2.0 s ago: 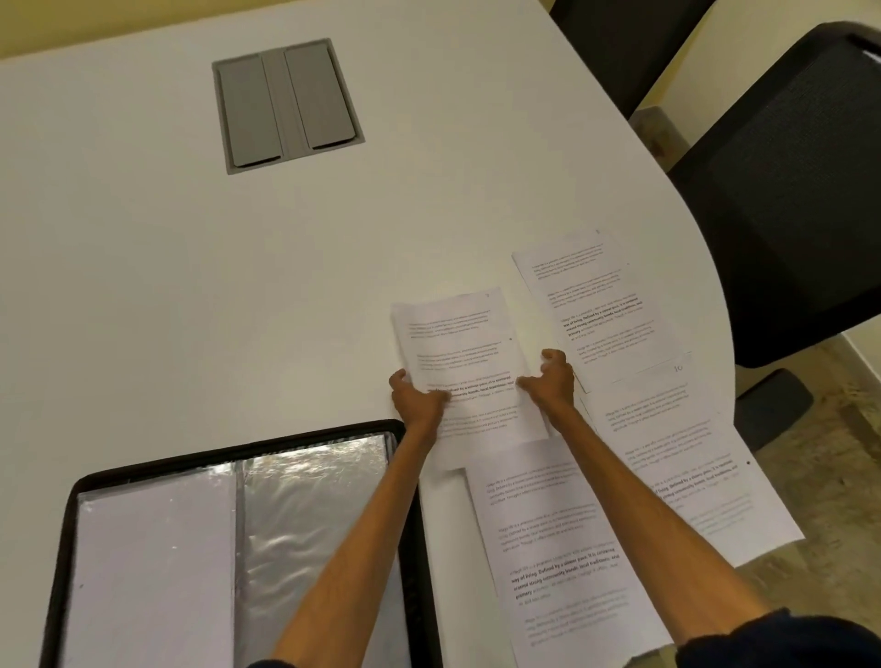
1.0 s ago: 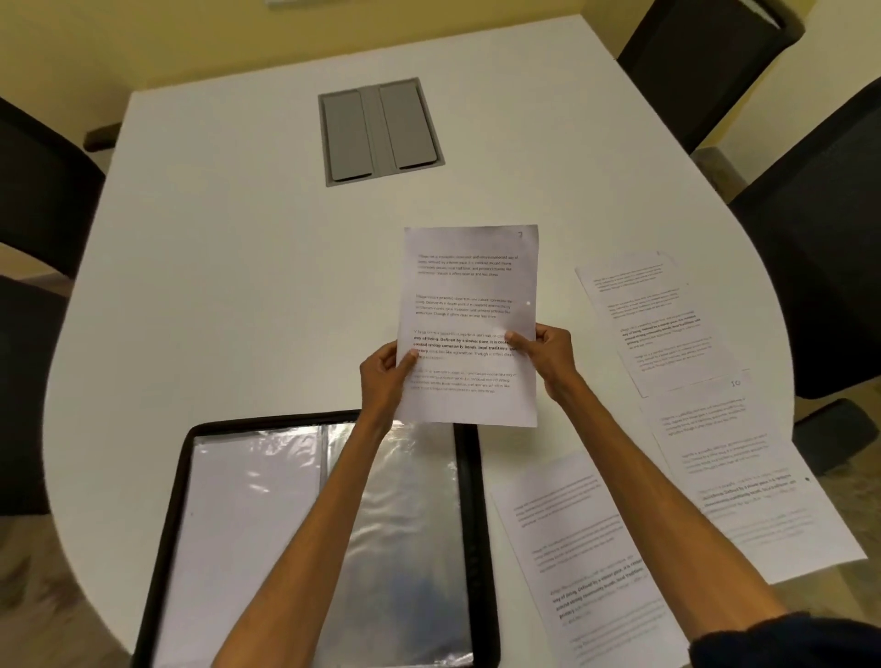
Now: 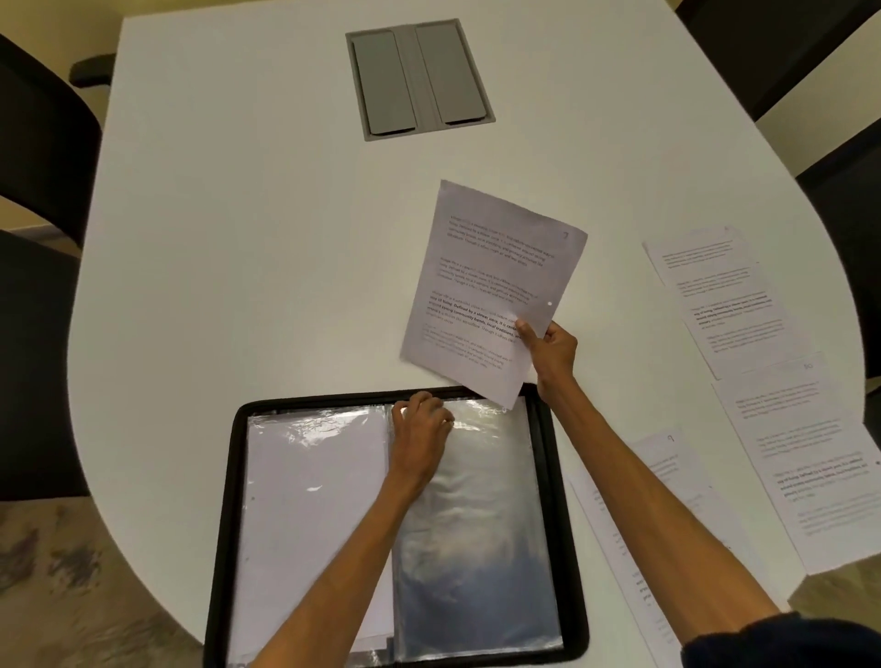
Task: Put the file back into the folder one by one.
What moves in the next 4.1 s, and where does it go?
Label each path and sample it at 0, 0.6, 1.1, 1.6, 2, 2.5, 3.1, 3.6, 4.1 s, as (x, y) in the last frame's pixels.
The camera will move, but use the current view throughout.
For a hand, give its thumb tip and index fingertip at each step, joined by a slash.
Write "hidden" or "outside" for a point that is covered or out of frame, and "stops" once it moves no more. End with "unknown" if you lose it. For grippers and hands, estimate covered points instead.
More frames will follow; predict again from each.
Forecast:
printed paper sheet: (491, 292) (470, 283) (478, 277) (477, 272) (484, 271) (502, 275) (485, 299) (480, 325) (457, 345)
left hand: (446, 422)/(450, 426) (449, 402)/(454, 407) (448, 418)/(451, 413) (436, 434)/(451, 402) (444, 424)/(454, 382) (448, 425)/(461, 410) (460, 417)/(464, 413) (460, 405)/(464, 402) (401, 401)/(412, 385)
right hand: (518, 323)/(524, 316) (490, 319)/(496, 315) (499, 318)/(504, 314) (498, 314)/(501, 308) (505, 314)/(510, 309) (520, 320)/(525, 317) (508, 336)/(513, 332) (513, 345)/(518, 335) (496, 351)/(498, 342)

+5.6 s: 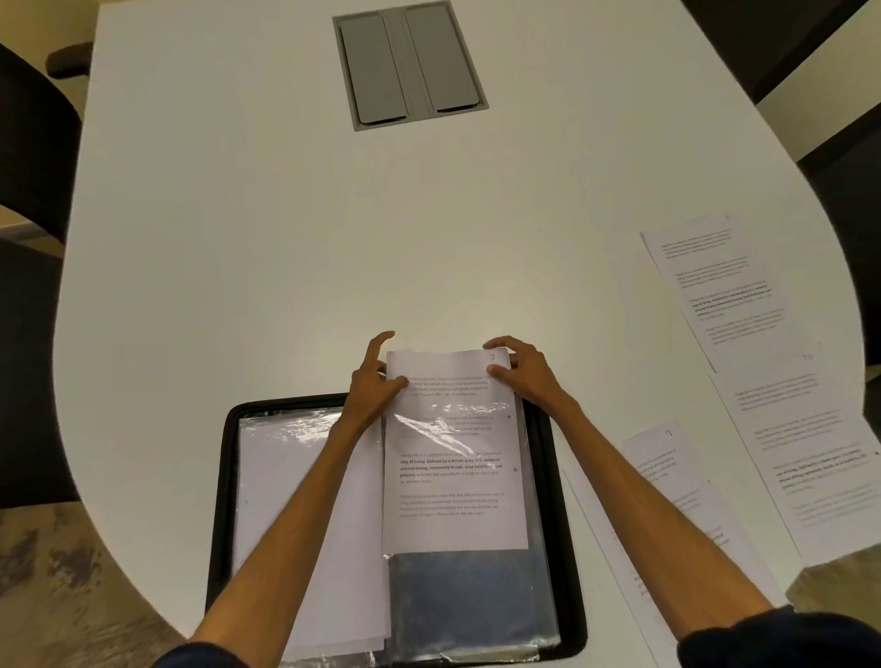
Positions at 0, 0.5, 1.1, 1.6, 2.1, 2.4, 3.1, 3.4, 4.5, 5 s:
printed paper sheet: (454, 448) (466, 491) (466, 503) (466, 514) (350, 520) (312, 521) (303, 496) stops
clear plastic sleeve: (465, 521) (465, 521) (465, 521) (466, 541) (345, 544) (308, 539) (302, 496) stops
left hand: (403, 381)/(395, 337) (407, 386)/(398, 394) (409, 430)/(398, 409) (506, 471)/(462, 444) (332, 475)/(330, 459) (244, 497)/(235, 477) (411, 474)/(411, 458) (498, 444)/(484, 423) (716, 336)/(657, 310) (721, 341)/(681, 296)
right hand: (493, 370)/(489, 351) (490, 377)/(484, 378) (497, 435)/(507, 399) (476, 437)/(477, 418) (388, 449)/(393, 456) (336, 536)/(341, 496) (455, 470)/(454, 446) (539, 447)/(545, 421) (769, 318)/(781, 304) (756, 321)/(791, 301)

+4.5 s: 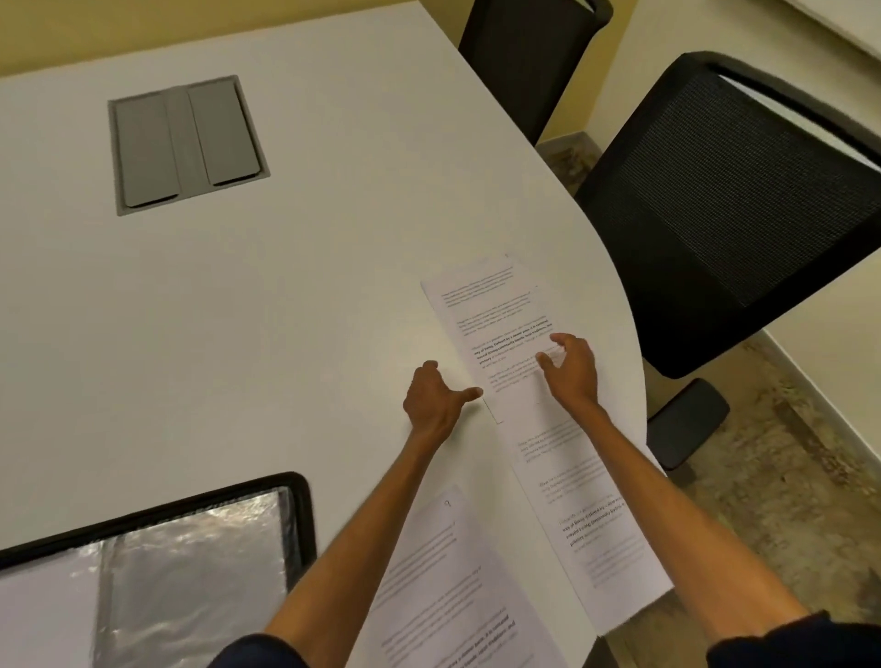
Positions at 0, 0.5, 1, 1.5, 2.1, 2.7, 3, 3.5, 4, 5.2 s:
printed paper sheet: (498, 335) (503, 336) (473, 299) (366, 355) (232, 379) (227, 381) (203, 373) (185, 369) (178, 371) (210, 418)
clear plastic sleeve: (193, 592) (193, 592) (193, 592) (193, 592) (193, 592) (193, 592) (193, 592) (193, 592) outside outside
left hand: (481, 387)/(433, 365) (502, 387)/(462, 345) (459, 354)/(434, 358) (311, 430)/(311, 414) (136, 511)/(135, 490) (158, 542)/(155, 524) (160, 547)/(158, 549) (170, 544)/(167, 544) (176, 544)/(191, 532) (164, 537)/(167, 532)
right hand: (538, 356)/(551, 340) (539, 358)/(571, 332) (513, 327)/(514, 320) (409, 392)/(408, 378) (262, 424)/(278, 408) (246, 425)/(265, 408) (219, 428)/(237, 411) (200, 430)/(217, 416) (195, 432)/(206, 420) (232, 458)/(245, 443)

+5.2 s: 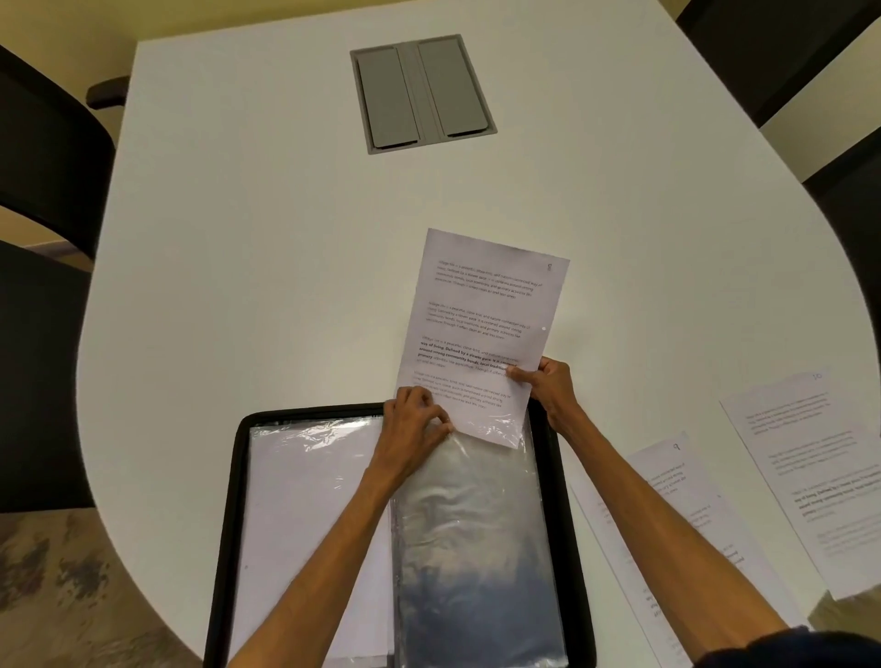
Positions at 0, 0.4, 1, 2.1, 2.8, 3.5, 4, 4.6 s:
printed paper sheet: (482, 335) (485, 333) (457, 378) (467, 451) (468, 511) (467, 528) (396, 570) (321, 551)
clear plastic sleeve: (474, 540) (475, 539) (474, 535) (474, 535) (474, 535) (469, 543) (397, 584) (320, 563)
left hand: (453, 422)/(444, 420) (430, 421)/(423, 416) (409, 400)/(395, 381) (399, 397)/(400, 356) (414, 400)/(413, 405) (458, 452)/(423, 426) (387, 491)/(381, 470) (288, 522)/(261, 489)
right hand: (507, 370)/(511, 361) (513, 365)/(516, 354) (497, 394)/(497, 384) (506, 371)/(504, 344) (502, 396)/(501, 399) (490, 442)/(490, 446) (403, 431)/(398, 443) (361, 528)/(366, 479)

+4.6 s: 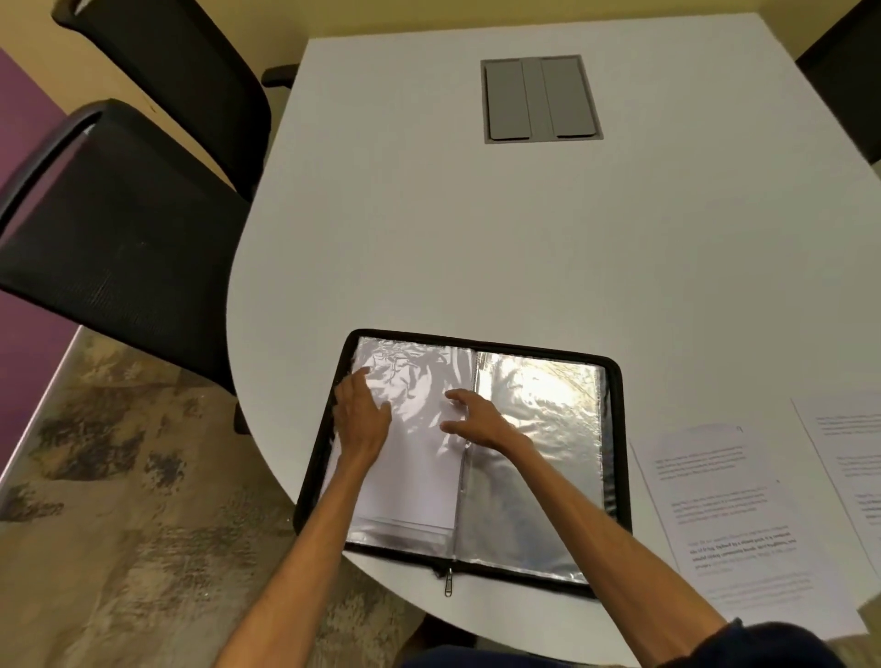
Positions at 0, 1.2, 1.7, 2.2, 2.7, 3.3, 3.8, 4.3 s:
printed paper sheet: (402, 443) (383, 432) stops
printed paper sheet: (736, 534) (736, 534) (713, 534) (688, 441) (638, 369) (585, 339) (600, 303) (599, 255)
clear plastic sleeve: (401, 452) (383, 439) stops
left hand: (386, 407)/(369, 376) (681, 461)/(652, 415) (672, 462)/(655, 434) (627, 367)/(626, 363) (567, 311)/(557, 307) (512, 374)/(512, 360) (509, 378)/(511, 364) (533, 387)/(529, 385)
right hand: (442, 427)/(448, 394) (719, 452)/(757, 434) (730, 478)/(777, 459) (728, 415)/(727, 414) (666, 338)/(678, 347) (623, 316)/(627, 320) (637, 290)/(640, 296) (629, 272)/(626, 276)

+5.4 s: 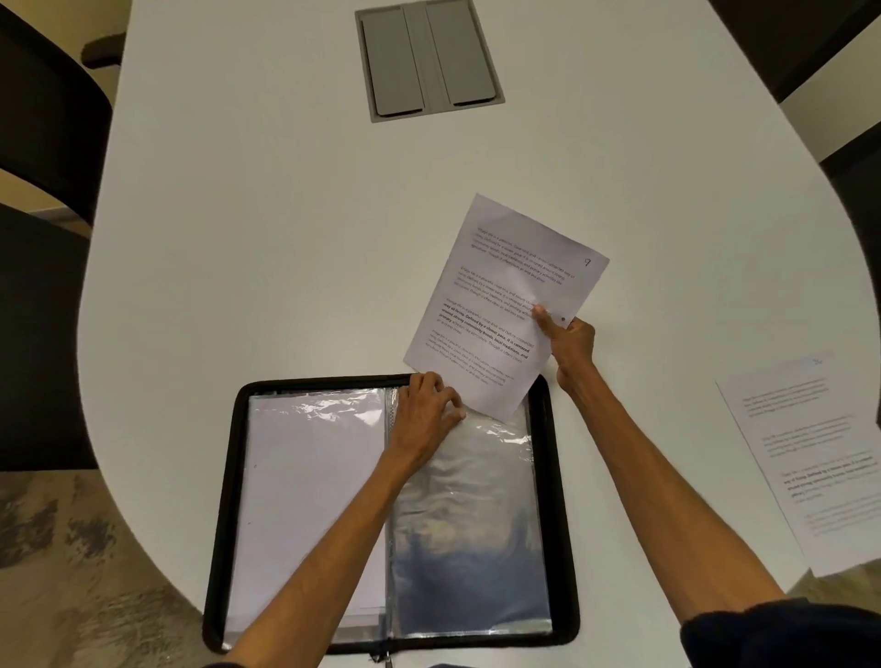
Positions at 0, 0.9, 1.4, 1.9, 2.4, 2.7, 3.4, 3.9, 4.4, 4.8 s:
printed paper sheet: (504, 306) (494, 315) (467, 323) (447, 367) (456, 406) (464, 435) (462, 492) (468, 502) (471, 515) (471, 515)
left hand: (463, 408)/(456, 404) (413, 393)/(411, 391) (400, 389)/(403, 387) (403, 371)/(381, 351) (404, 375)/(392, 356) (405, 373)/(393, 356) (418, 392)/(408, 389) (421, 419)/(407, 384) (472, 423)/(454, 390) (546, 421)/(534, 395)
right hand: (535, 311)/(541, 308) (515, 337)/(519, 322) (496, 341)/(497, 325) (484, 373)/(478, 352) (498, 354)/(498, 358) (504, 367)/(510, 357) (493, 382)/(501, 389) (505, 410)/(499, 378) (518, 412)/(528, 381) (601, 409)/(612, 389)

